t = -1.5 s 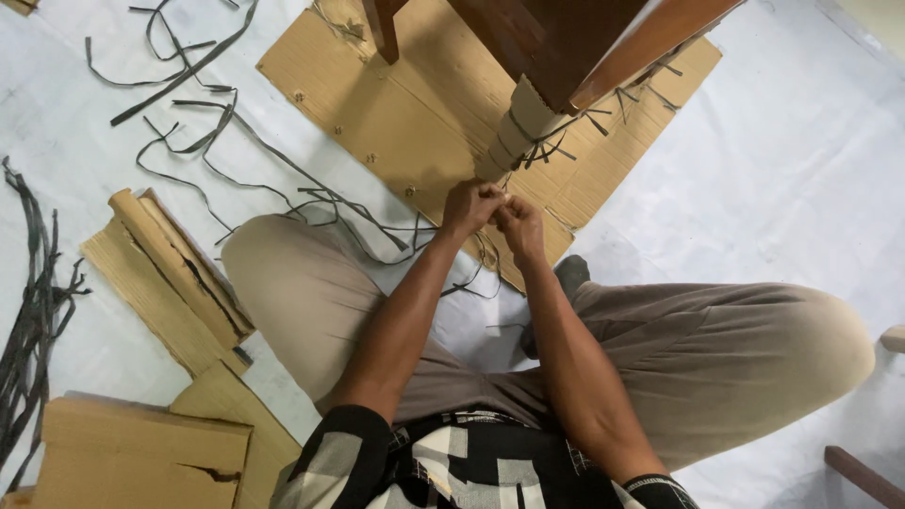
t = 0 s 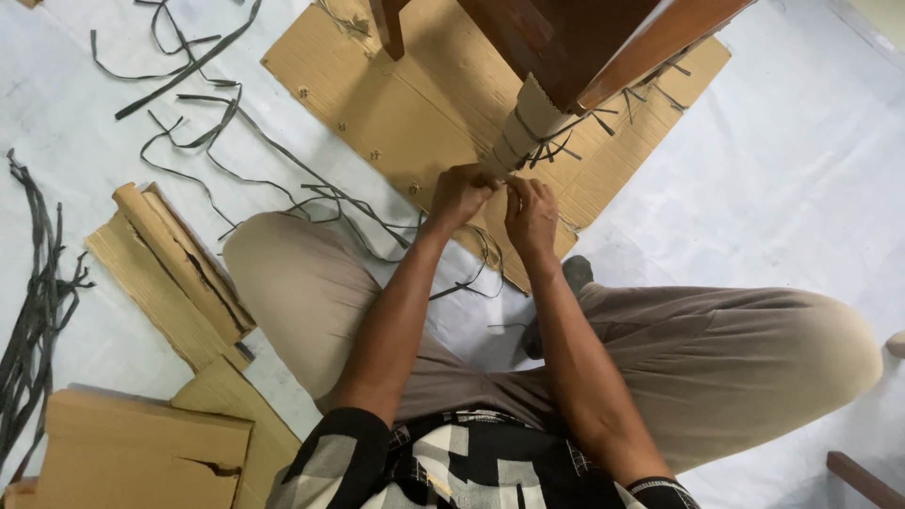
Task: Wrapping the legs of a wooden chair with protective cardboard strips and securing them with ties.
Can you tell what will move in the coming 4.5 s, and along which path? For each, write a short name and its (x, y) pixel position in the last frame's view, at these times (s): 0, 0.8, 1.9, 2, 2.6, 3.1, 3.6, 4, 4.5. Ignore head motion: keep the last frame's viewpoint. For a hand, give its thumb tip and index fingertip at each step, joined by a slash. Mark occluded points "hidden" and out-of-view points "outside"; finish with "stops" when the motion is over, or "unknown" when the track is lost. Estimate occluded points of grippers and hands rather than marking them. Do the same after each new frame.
short black tie strip: (503, 177) (510, 173) (509, 175) (509, 176) (510, 176) (517, 169) (520, 168) (528, 166) (527, 163)
left hand: (495, 192)/(497, 191) (509, 172)/(503, 175) (508, 190)/(506, 183) (507, 189)/(505, 183) (501, 183)/(495, 182) (501, 184)/(496, 180) (502, 183)/(499, 179) (501, 183)/(496, 183) (501, 191)/(497, 188)
right hand: (511, 188)/(507, 181) (512, 184)/(513, 189) (511, 188)/(509, 186) (511, 188)/(508, 187) (517, 186)/(521, 189) (531, 169)/(530, 177) (531, 176)/(536, 175) (547, 174)/(552, 177) (600, 153)/(587, 142)

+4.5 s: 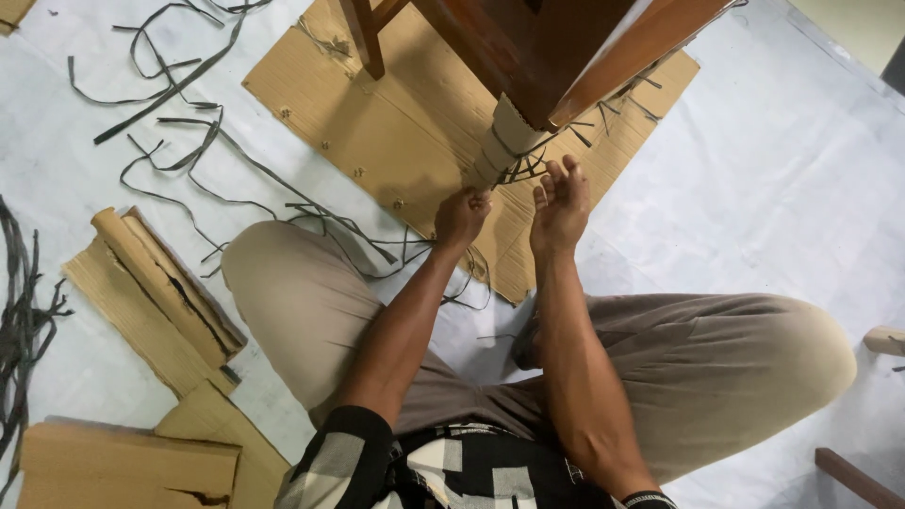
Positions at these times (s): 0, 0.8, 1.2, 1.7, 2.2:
long black tie strip: (465, 283) (466, 240) (427, 227) (402, 221) (396, 213)
left hand: (487, 204)/(483, 201) (429, 203)/(434, 196) (380, 214)/(385, 206) (402, 213)/(404, 210) (362, 198)/(368, 201)
right hand: (581, 167)/(568, 157) (494, 224)/(492, 229) (454, 249)/(448, 242) (426, 216)/(419, 220) (449, 225)/(440, 225)

